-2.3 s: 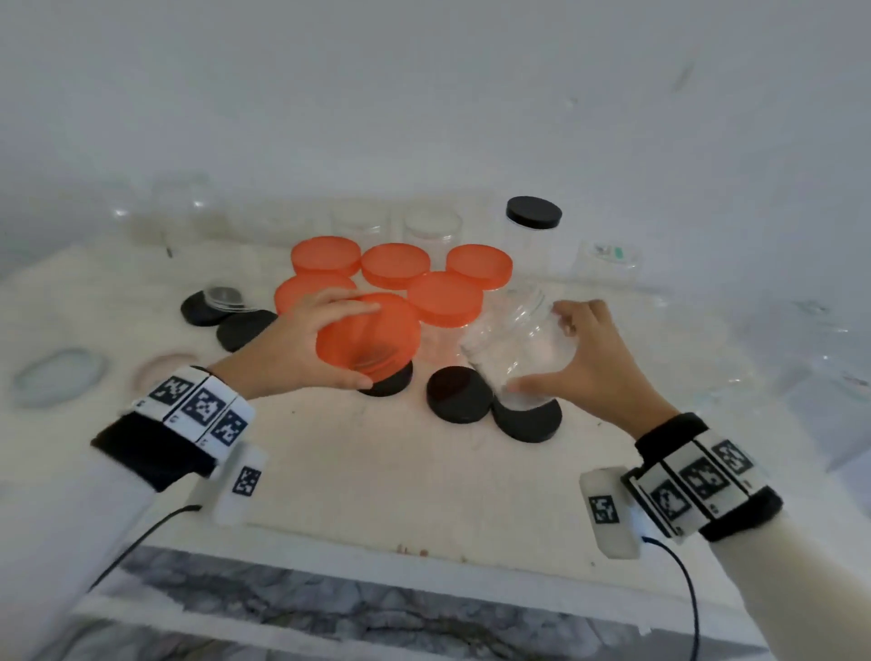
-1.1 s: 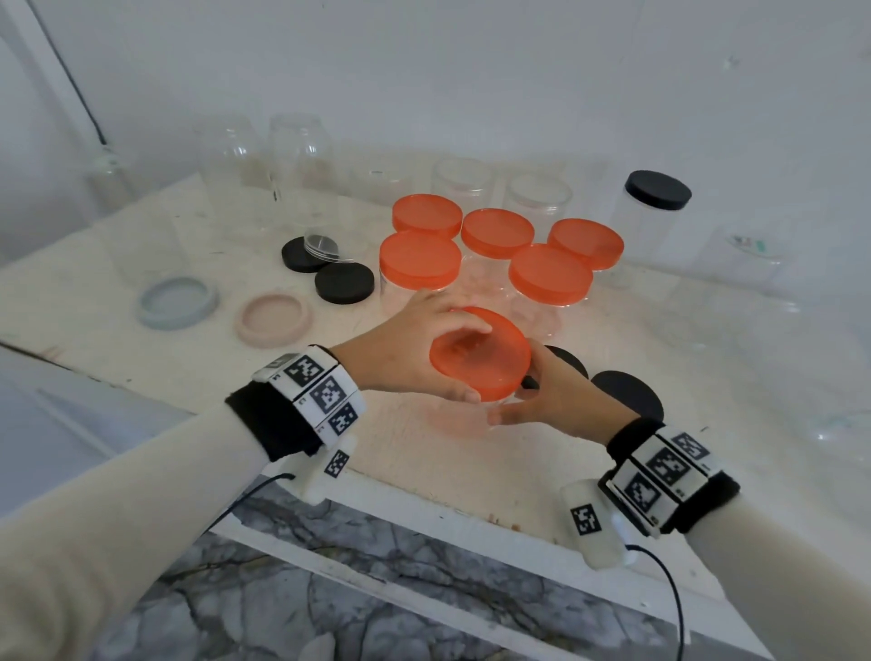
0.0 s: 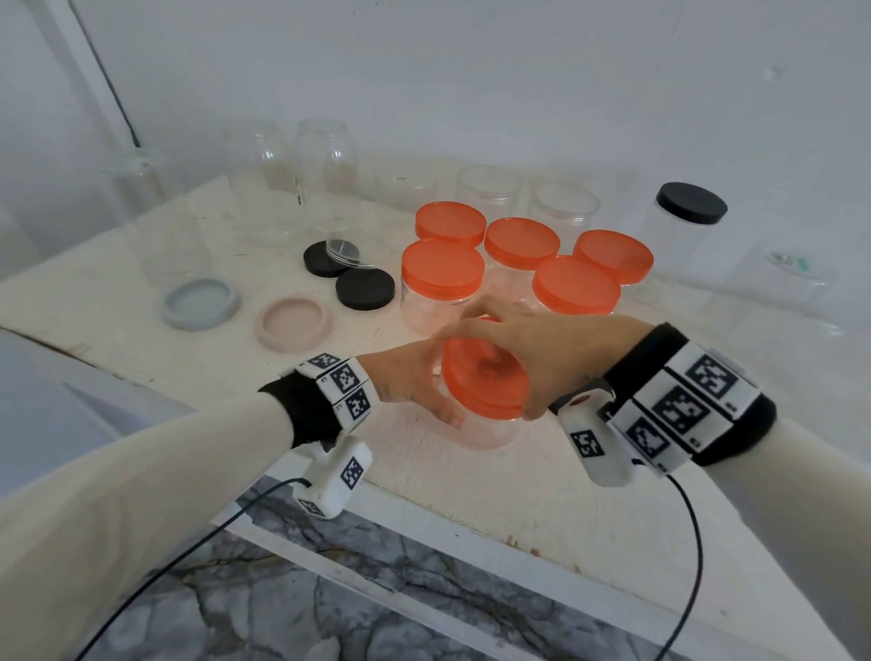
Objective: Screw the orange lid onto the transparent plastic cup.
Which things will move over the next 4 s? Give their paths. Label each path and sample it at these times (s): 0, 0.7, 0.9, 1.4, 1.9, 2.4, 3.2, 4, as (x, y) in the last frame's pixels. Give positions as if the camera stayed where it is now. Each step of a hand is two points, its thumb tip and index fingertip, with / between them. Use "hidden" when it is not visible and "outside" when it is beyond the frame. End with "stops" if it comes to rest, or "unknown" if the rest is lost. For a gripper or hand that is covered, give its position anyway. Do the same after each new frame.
right hand: (525, 415)/(434, 336) (456, 403)/(475, 330) (445, 393)/(488, 333) (456, 390)/(454, 319) (494, 420)/(441, 341) (476, 416)/(437, 340) (480, 414)/(433, 339) (493, 428)/(431, 350)

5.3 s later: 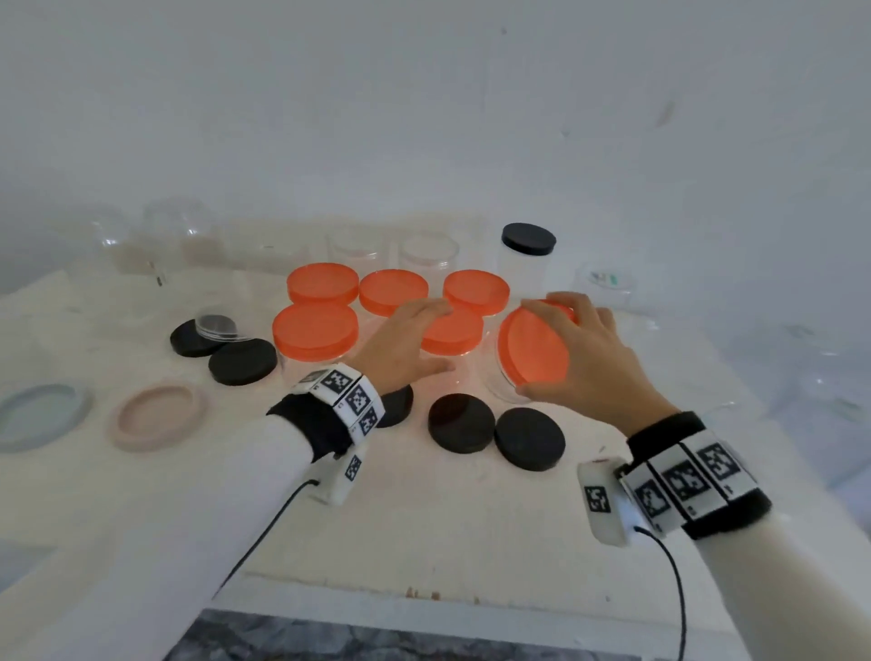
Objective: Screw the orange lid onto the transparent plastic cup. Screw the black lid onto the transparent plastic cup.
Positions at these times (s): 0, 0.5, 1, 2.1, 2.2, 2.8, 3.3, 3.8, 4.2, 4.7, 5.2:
orange lid: (536, 346) (532, 350) (516, 339) (523, 330) stops
tall transparent plastic cup: hidden hidden hidden (666, 374) (666, 374) (663, 376) (637, 373) (625, 391) (658, 409) (662, 414) (634, 425)
black lid: (529, 438) (529, 438) (529, 438) (529, 438) (529, 438) (529, 438) (529, 438) (529, 438) (534, 442) (554, 391) (634, 358)
left hand: (456, 362)/(452, 302) (465, 351)/(454, 310) (470, 351)/(455, 313) (461, 350)/(455, 310) (461, 351)/(455, 311) (460, 350)/(454, 309) (461, 352)/(455, 310) (541, 419)/(551, 389) (531, 474)/(552, 415) (574, 426)/(558, 365) (660, 386)/(627, 329)
right hand: (513, 389)/(521, 302) (517, 386)/(522, 320) (511, 366)/(510, 339) (620, 360)/(635, 330) (631, 371)/(649, 339) (631, 396)/(643, 346) (617, 408)/(653, 350) (608, 426)/(657, 370) (635, 437)/(677, 389) (640, 444)/(670, 392) (614, 449)/(629, 394)

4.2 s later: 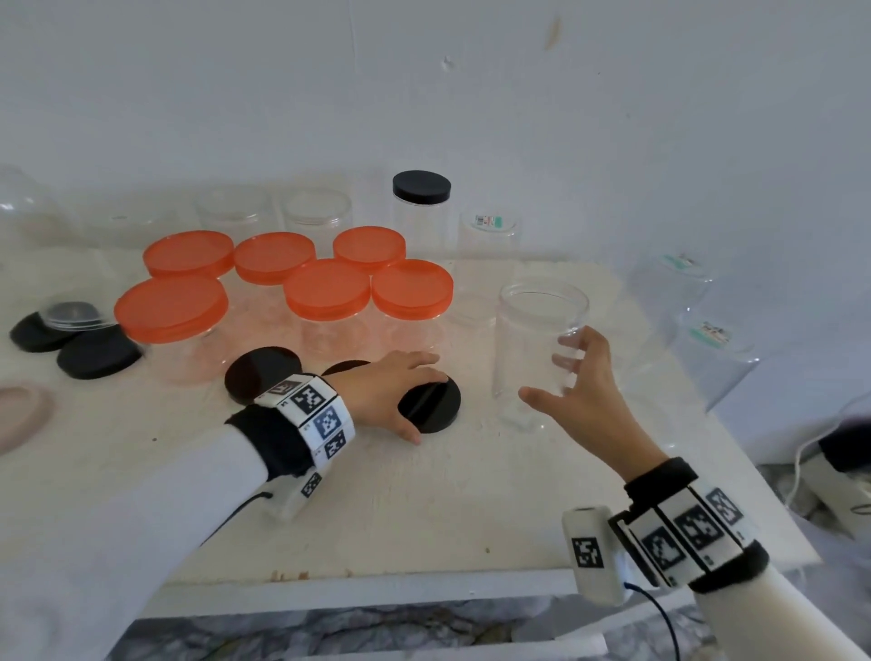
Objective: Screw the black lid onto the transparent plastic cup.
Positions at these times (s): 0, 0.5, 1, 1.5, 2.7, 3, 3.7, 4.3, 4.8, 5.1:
tall transparent plastic cup: (536, 354) (538, 359) (507, 373) (493, 380) (478, 391) (479, 393) (486, 395) (488, 399) (494, 400) (496, 397)
black lid: (427, 402) (430, 346) (487, 303) (494, 321) (483, 325) (482, 329) (485, 331) stops
left hand: (422, 435)/(448, 372) (448, 381)/(439, 319) (510, 330)/(487, 272) (522, 353)/(496, 289) (493, 387)/(465, 310) (498, 387)/(460, 306) (504, 389)/(468, 306) (506, 395)/(474, 323) (505, 396)/(479, 316) (508, 395)/(476, 309)
right hand: (518, 386)/(561, 331) (519, 392)/(555, 336) (491, 400)/(512, 342) (482, 412)/(499, 341) (503, 361)/(417, 317) (495, 368)/(422, 325) (470, 370)/(426, 306) (458, 375)/(443, 320) (484, 385)/(421, 324) (459, 370)/(452, 318)

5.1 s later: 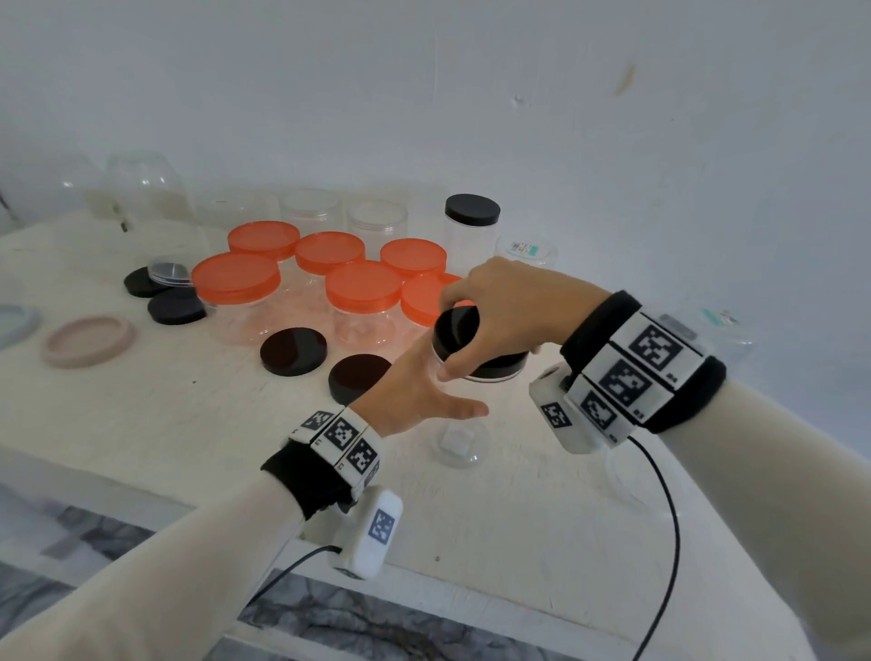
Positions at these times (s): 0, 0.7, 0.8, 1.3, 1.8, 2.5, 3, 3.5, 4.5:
tall transparent plastic cup: (470, 406) (466, 411) (468, 413) (469, 418) (468, 422) (468, 427) (470, 430) stops
black lid: (478, 342) (475, 347) (478, 349) (480, 352) (478, 356) (477, 363) (480, 365) (482, 367) (484, 373)
left hand: (488, 410)/(477, 322) (486, 412)/(477, 330) (487, 414)/(478, 328) (490, 419)/(483, 333) (489, 424)/(484, 340) (498, 430)/(478, 340) (496, 432)/(476, 340) (495, 433)/(473, 347) (504, 439)/(474, 345)
right hand: (435, 370)/(446, 324) (444, 391)/(439, 335) (433, 377)/(450, 330) (455, 398)/(427, 337) (477, 406)/(423, 339) (489, 417)/(425, 346) (449, 404)/(448, 337) (448, 402)/(437, 335) (448, 409)/(437, 350)

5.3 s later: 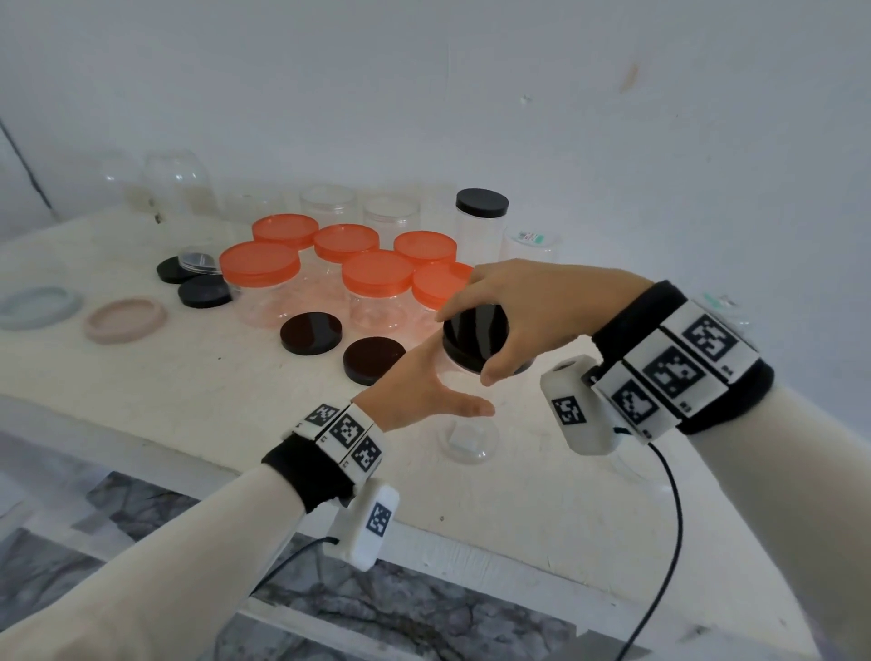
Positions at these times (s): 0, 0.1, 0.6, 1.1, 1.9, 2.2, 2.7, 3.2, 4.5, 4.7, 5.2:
tall transparent plastic cup: (476, 402) (477, 403) (475, 400) (532, 344) (579, 300) (583, 283) (573, 266) (581, 267) stops
black lid: (487, 338) (487, 340) (484, 340) (547, 291) (599, 253) (603, 238) (591, 223) stops
tall transparent plastic cup: (531, 249) (531, 249) (531, 249) (531, 249) (531, 249) (531, 249) (531, 249) (531, 249) (523, 212) (484, 209) (427, 248)
left hand: (504, 409)/(484, 322) (502, 408)/(485, 325) (474, 415)/(474, 333) (456, 297)/(463, 265) (471, 297)/(469, 270) (472, 297)/(469, 268) (475, 297)/(470, 270) (474, 298)/(470, 270) (452, 268)/(451, 240) (408, 301)/(411, 283) (379, 389)/(395, 344)
right hand: (470, 377)/(432, 316) (465, 372)/(433, 316) (468, 376)/(438, 304) (521, 330)/(543, 265) (565, 282)/(615, 249) (577, 266)/(618, 240) (566, 252)/(605, 224) (591, 222)/(616, 207) (490, 246)/(516, 162) (472, 261)/(503, 170) (443, 284)/(480, 214)

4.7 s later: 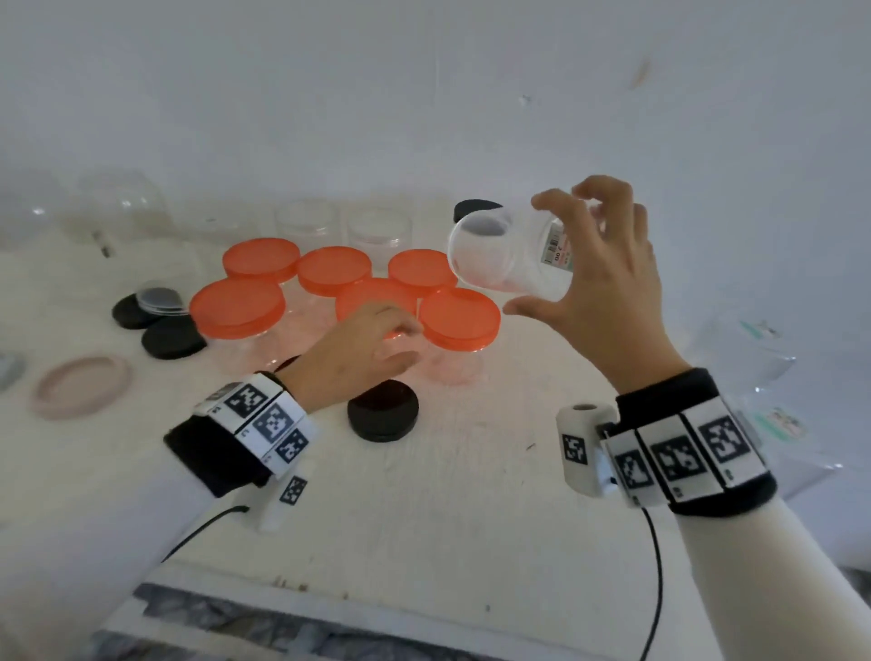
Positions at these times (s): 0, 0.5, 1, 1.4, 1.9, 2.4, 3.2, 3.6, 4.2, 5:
tall transparent plastic cup: (510, 252) (453, 310) (462, 341) (477, 367) (496, 395) (494, 404) (492, 416) (493, 418) (493, 422) (494, 424)
black lid: (382, 410) (390, 415) (384, 402) (346, 359) (446, 333) (484, 344) (501, 350) (497, 352) (503, 359) (506, 361)
left hand: (422, 354)/(422, 330) (392, 446)/(402, 388) (394, 432)/(391, 372) (382, 387)/(350, 327) (470, 364)/(445, 311) (509, 376)/(487, 318) (518, 392)/(503, 322) (537, 413)/(477, 327) (516, 420)/(490, 340) (516, 423)/(489, 336)
right hand: (501, 313)/(535, 209) (475, 352)/(509, 262) (481, 417)/(516, 332) (477, 435)/(503, 369) (484, 464)/(508, 386) (488, 433)/(514, 382) (513, 409)/(523, 351) (485, 390)/(461, 304) (526, 401)/(444, 351) (503, 402)/(449, 344)

